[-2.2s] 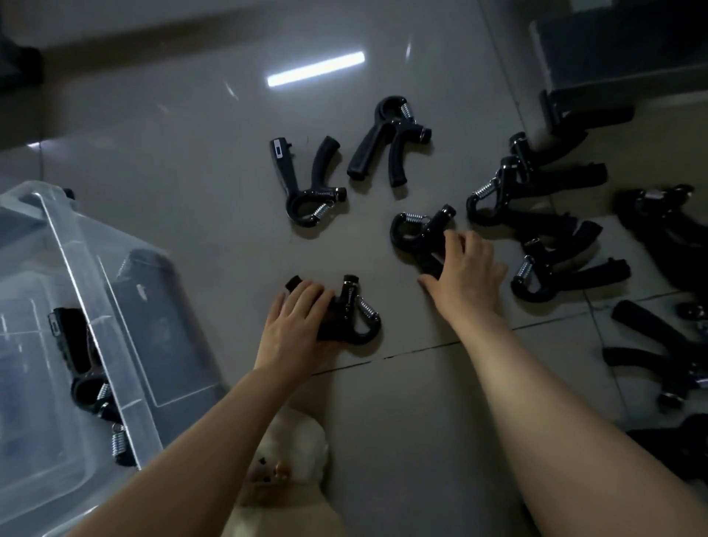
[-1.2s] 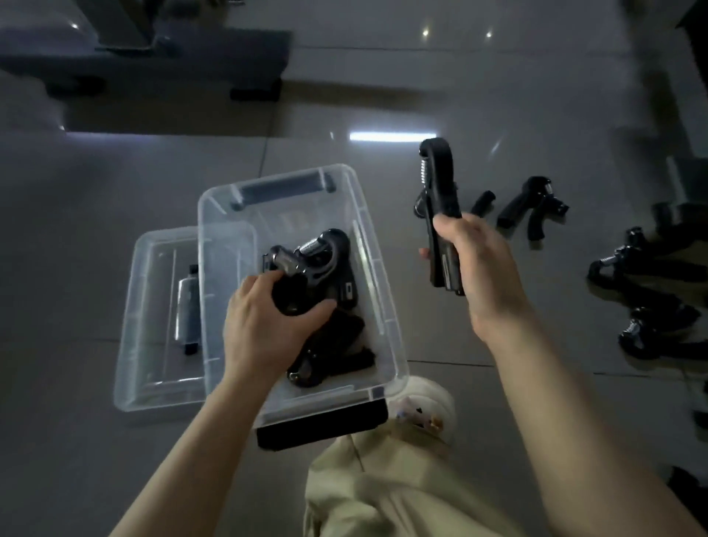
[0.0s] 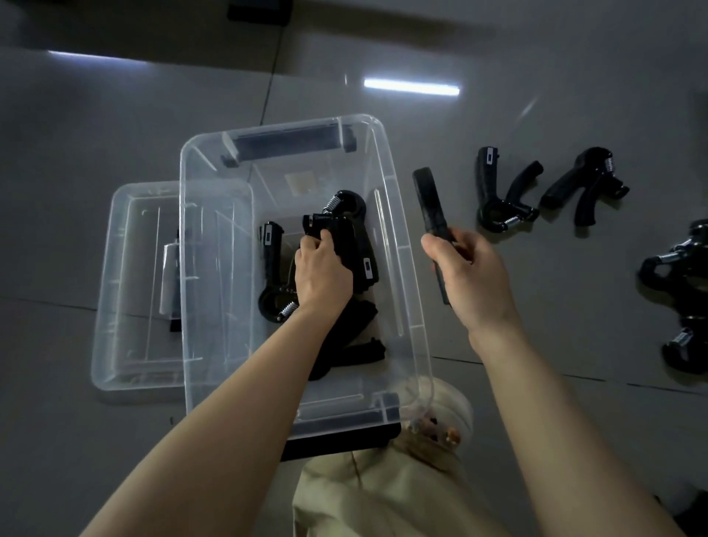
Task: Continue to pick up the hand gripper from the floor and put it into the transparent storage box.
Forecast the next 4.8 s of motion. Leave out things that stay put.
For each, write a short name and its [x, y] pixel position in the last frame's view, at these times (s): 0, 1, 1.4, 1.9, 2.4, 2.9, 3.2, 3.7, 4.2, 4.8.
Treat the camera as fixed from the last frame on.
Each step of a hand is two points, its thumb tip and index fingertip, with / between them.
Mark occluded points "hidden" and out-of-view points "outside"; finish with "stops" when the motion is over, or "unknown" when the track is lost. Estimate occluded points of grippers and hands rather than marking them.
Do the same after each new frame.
black hand gripper: [340, 235] [323, 217] [323, 217] [323, 217] [323, 217] [323, 217] [323, 217] hidden hidden hidden
black hand gripper: [435, 225] [284, 284] [277, 289] [306, 275] [297, 276] hidden hidden hidden hidden hidden
black hand gripper: [503, 196] [503, 196] [503, 196] [503, 196] [503, 196] [503, 196] [503, 196] [503, 196] [503, 196] [493, 241]
black hand gripper: [587, 184] [587, 184] [587, 184] [587, 184] [587, 184] [587, 184] [587, 184] [587, 184] [587, 184] [578, 233]
left hand: [330, 254]/[318, 223] [215, 280]/[178, 226] [212, 281]/[176, 225] [213, 280]/[177, 225] [215, 285]/[178, 226] [216, 285]/[180, 227] [217, 287]/[179, 226] [441, 214]/[459, 166] [484, 194]/[518, 164] [488, 240]/[492, 235]
right hand: [425, 234]/[432, 244] [282, 314]/[290, 272] [230, 283]/[263, 270] [292, 240]/[299, 224] [279, 296]/[279, 241] [291, 297]/[274, 251] [291, 299]/[278, 252] [448, 227]/[432, 208] [585, 228]/[591, 198] [567, 302]/[569, 281]

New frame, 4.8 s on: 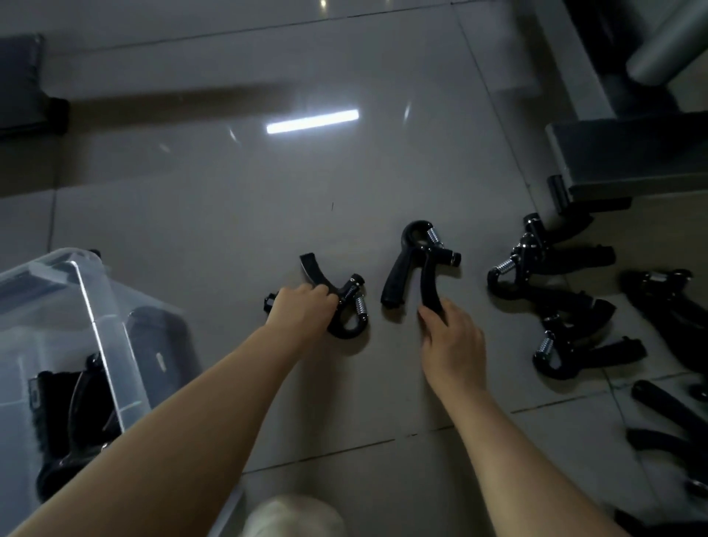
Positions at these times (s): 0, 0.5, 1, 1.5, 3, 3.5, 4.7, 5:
black hand gripper: [332, 301] [336, 325] [51, 369] outside outside outside [42, 397] [31, 391]
black hand gripper: [419, 262] [426, 288] [360, 305] outside [106, 508] [116, 508] outside outside
left hand: [320, 306]/[329, 295] [324, 338]/[329, 323] [20, 448]/[10, 376] outside outside outside [2, 446]/[18, 421] [49, 438]/[47, 399]
right hand: [429, 340]/[423, 317] [432, 333]/[443, 328] [410, 315]/[397, 307] outside [144, 462]/[117, 442] outside/[137, 446] [59, 428]/[40, 427] [63, 420]/[44, 406]

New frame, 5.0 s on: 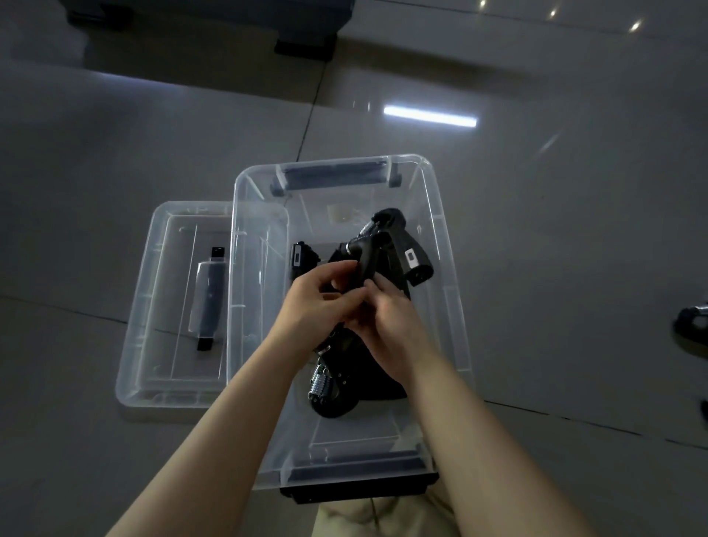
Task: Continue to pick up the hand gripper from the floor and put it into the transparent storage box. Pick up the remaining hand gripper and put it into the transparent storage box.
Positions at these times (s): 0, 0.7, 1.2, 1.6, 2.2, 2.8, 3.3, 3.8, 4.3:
black hand gripper: [382, 250] [377, 255] [467, 301] hidden hidden hidden hidden hidden hidden
black hand gripper: hidden hidden outside outside outside outside outside outside [480, 286]
black hand gripper: hidden hidden outside outside outside outside outside outside [301, 292]
left hand: [362, 290]/[359, 263] [351, 305]/[354, 273] [569, 358]/[570, 350] outside outside outside outside outside [317, 305]/[292, 273]
right hand: [362, 282]/[342, 268] [379, 325]/[393, 273] [594, 422]/[571, 415] outside outside outside outside outside [477, 292]/[479, 294]

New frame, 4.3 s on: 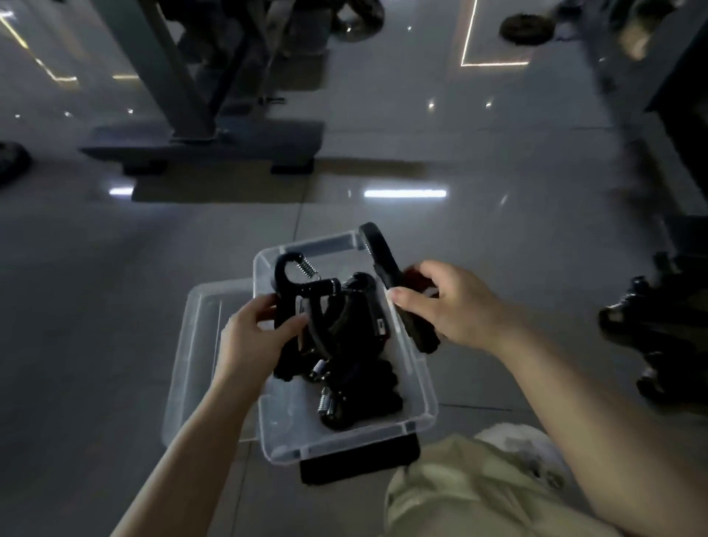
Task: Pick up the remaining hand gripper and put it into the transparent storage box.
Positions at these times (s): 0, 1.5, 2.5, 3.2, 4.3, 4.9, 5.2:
black hand gripper: [396, 288] [394, 299] [345, 384] [346, 389] [348, 388] hidden hidden
black hand gripper: [302, 308] [322, 335] [315, 335] [315, 335] [315, 335] hidden hidden
left hand: [312, 314]/[296, 299] [309, 323]/[319, 324] [290, 332]/[277, 281] [286, 328]/[283, 286] [331, 374]/[336, 368] [671, 396]/[670, 390] outside
right hand: [388, 287]/[397, 293] [390, 297]/[392, 304] [369, 376]/[354, 380] [382, 384]/[377, 390] [370, 375]/[364, 375] [697, 448]/[696, 427] outside

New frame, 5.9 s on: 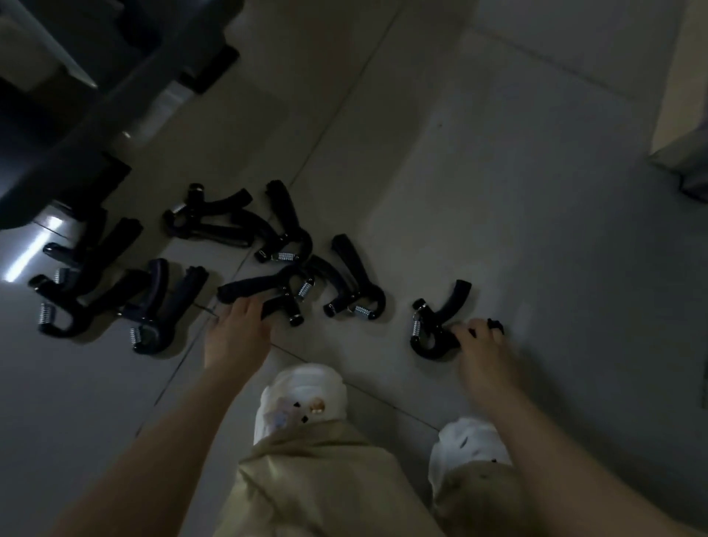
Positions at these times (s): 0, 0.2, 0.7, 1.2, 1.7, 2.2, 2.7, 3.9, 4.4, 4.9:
black hand gripper: [274, 292] [272, 297] [173, 372] hidden outside outside outside hidden outside outside
black hand gripper: [448, 326] [439, 328] [338, 358] hidden outside outside outside outside outside outside
left hand: [266, 321]/[258, 297] [267, 321]/[256, 305] [161, 416]/[150, 388] unknown
right hand: [468, 352]/[455, 324] [450, 345]/[443, 326] [361, 383]/[364, 350] unknown

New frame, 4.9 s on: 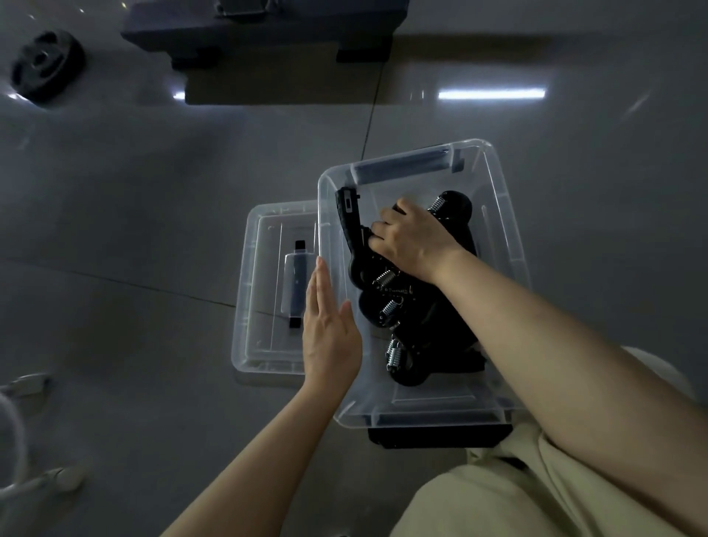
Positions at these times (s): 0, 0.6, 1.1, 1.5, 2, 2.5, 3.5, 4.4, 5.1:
black hand gripper: [368, 244] [380, 269] [384, 267] hidden hidden hidden hidden hidden hidden
black hand gripper: outside outside outside outside outside outside outside outside [488, 229]
left hand: [347, 300]/[319, 254] [351, 292]/[321, 252] [411, 337]/[417, 299] outside outside outside outside outside [497, 262]/[495, 236]
right hand: [395, 249]/[386, 247] [396, 275]/[383, 272] [591, 319]/[570, 312] outside outside outside outside unknown

